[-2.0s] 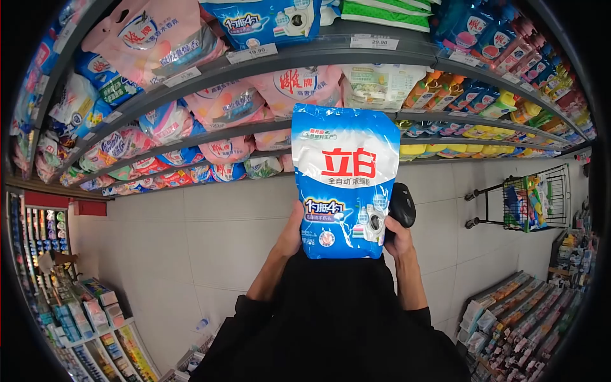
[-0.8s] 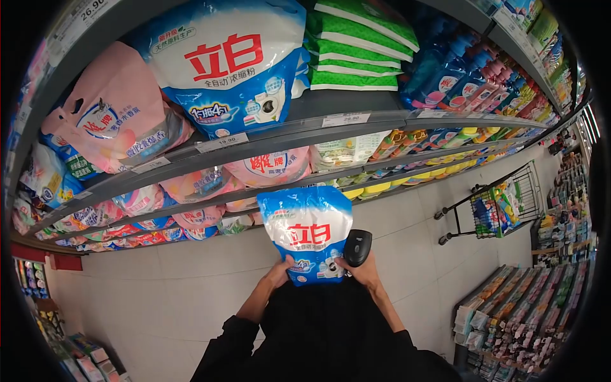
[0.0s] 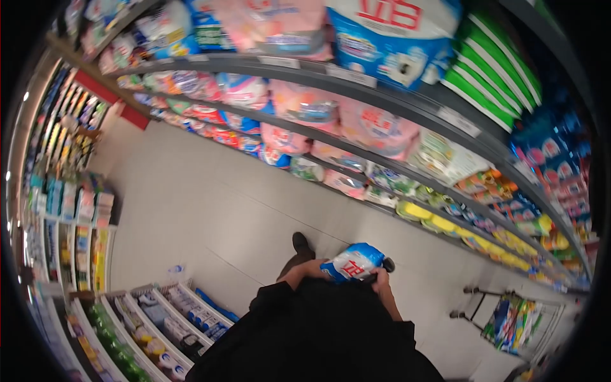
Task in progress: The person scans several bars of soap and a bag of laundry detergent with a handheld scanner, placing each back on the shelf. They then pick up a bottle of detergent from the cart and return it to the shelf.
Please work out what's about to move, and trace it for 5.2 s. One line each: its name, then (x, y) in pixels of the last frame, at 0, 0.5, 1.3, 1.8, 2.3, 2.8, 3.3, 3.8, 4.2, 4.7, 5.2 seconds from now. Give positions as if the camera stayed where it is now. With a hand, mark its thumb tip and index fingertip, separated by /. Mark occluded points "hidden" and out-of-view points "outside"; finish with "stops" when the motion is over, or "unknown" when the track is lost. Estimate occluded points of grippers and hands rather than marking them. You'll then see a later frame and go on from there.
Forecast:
blue and white laundry detergent bag: (353, 264) (313, 264) (215, 267) (194, 213) (179, 185) (118, 110) (81, 38) (105, 14) (109, 9) (109, 11) (106, 14)
black handheld barcode scanner: (387, 265) (342, 258) (213, 243) (199, 192) (186, 170) (99, 100) (70, 50) (80, 21) (94, 25) (94, 51) (173, 180)
left hand: (329, 280)/(332, 263) (287, 291)/(291, 273) (214, 286)/(213, 273) (177, 230)/(180, 221) (158, 197)/(164, 194) (112, 123)/(111, 116) (80, 45)/(81, 42) (95, 28)/(97, 24) (99, 25)/(99, 22) (94, 27)/(97, 26) (92, 30)/(95, 27)
right hand: (371, 269)/(371, 266) (327, 265)/(326, 263) (211, 255)/(213, 255) (195, 205)/(197, 206) (178, 178)/(184, 181) (97, 109)/(100, 106) (64, 51)/(63, 48) (81, 23)/(80, 19) (98, 26)/(89, 23) (96, 54)/(92, 47) (170, 178)/(173, 177)

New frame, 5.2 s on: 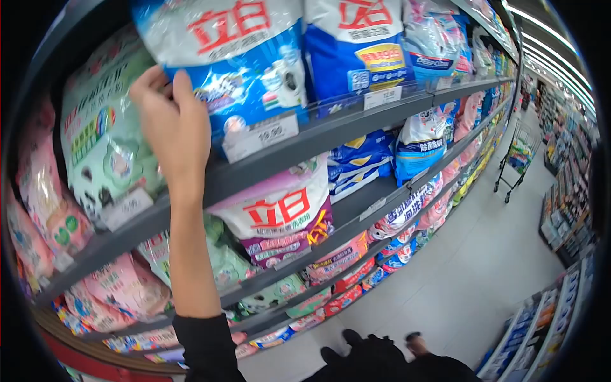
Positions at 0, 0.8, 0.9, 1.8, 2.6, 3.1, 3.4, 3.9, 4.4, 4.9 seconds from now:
blue and white laundry detergent bag: (234, 53) (223, 89) (223, 89) hidden hidden hidden hidden hidden hidden hidden
black handheld barcode scanner: (412, 337) (458, 343) (476, 320) (528, 247) (526, 190) (533, 183) (540, 185) (559, 172) (566, 158) (562, 148)
left hand: (181, 71)/(164, 76) (392, 332)/(385, 328) (424, 307)/(420, 305) (552, 237)/(551, 235) (553, 180)/(553, 182) (559, 171)/(557, 174) (563, 174)/(563, 176) (569, 165)/(570, 162) (565, 157)/(565, 154) (565, 148)/(564, 146)
right hand: (405, 344)/(407, 339) (449, 349)/(452, 349) (469, 327)/(470, 326) (524, 253)/(526, 254) (528, 195)/(527, 196) (536, 187)/(535, 188) (543, 188)/(541, 189) (557, 172)/(557, 172) (563, 156)/(564, 156) (560, 149)/(560, 150)

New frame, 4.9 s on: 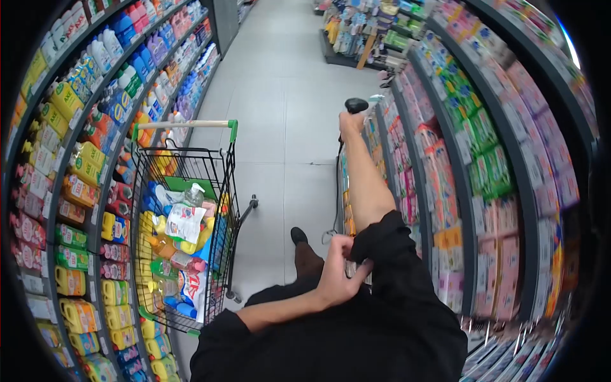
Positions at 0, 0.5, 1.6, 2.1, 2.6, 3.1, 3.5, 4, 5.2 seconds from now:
black handheld barcode scanner: (355, 106) (237, 65) (151, 135) (148, 138) (147, 136) (157, 163) (197, 200) (179, 202) (180, 200)
black wire shopping cart with green trim: (184, 234) (184, 234) (174, 236) (173, 241) (181, 240) stops
left hand: (368, 261)/(355, 248) (346, 130)/(352, 135) (223, 66)/(224, 66) (210, 61)/(204, 57) (207, 56)/(198, 49) (226, 69)/(217, 65) (211, 89)/(201, 84) (200, 93)/(186, 90) (200, 78)/(205, 79)
right hand: (344, 116)/(347, 116) (242, 73)/(244, 66) (156, 125)/(153, 123) (155, 128)/(152, 127) (154, 128)/(151, 125) (160, 153)/(157, 150) (198, 187)/(196, 187) (184, 192)/(177, 194) (62, 73)/(61, 72)

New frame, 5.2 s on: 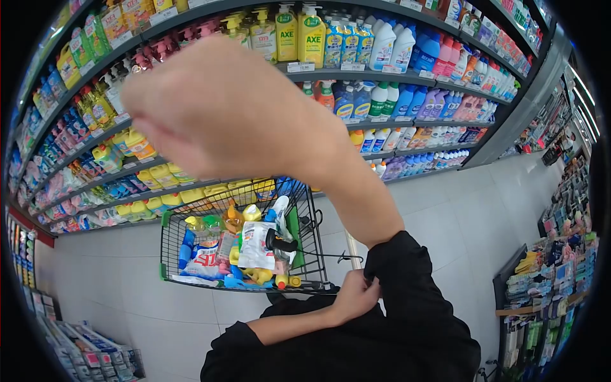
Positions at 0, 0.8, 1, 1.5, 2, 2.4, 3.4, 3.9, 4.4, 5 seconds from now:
black handheld barcode scanner: (277, 243) (277, 243) (277, 243) (277, 243) (277, 243) (277, 243) (277, 243) (277, 243) (272, 239) (306, 200)
left hand: (380, 278)/(382, 282) (270, 195)/(265, 196) (229, 189)/(224, 190) (204, 199)/(198, 196) (169, 204)/(170, 205) (168, 224)/(170, 223) unknown
right hand: (162, 128)/(169, 116) (223, 285)/(217, 273) (207, 313)/(193, 289) (193, 307)/(187, 305) (207, 352)/(194, 323) (202, 340)/(200, 329) unknown

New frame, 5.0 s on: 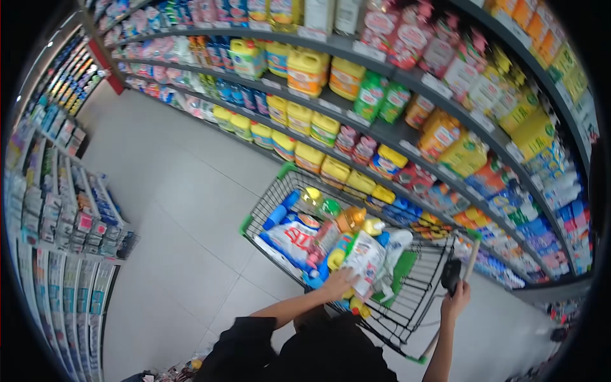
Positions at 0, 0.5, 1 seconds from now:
black handheld barcode scanner: (451, 275) (453, 272) (457, 262)
left hand: (346, 286)/(358, 275) (342, 287)/(343, 283) (341, 276)/(339, 264)
right hand: (452, 293)/(459, 278) (447, 288)/(458, 280) (451, 277)/(459, 272)

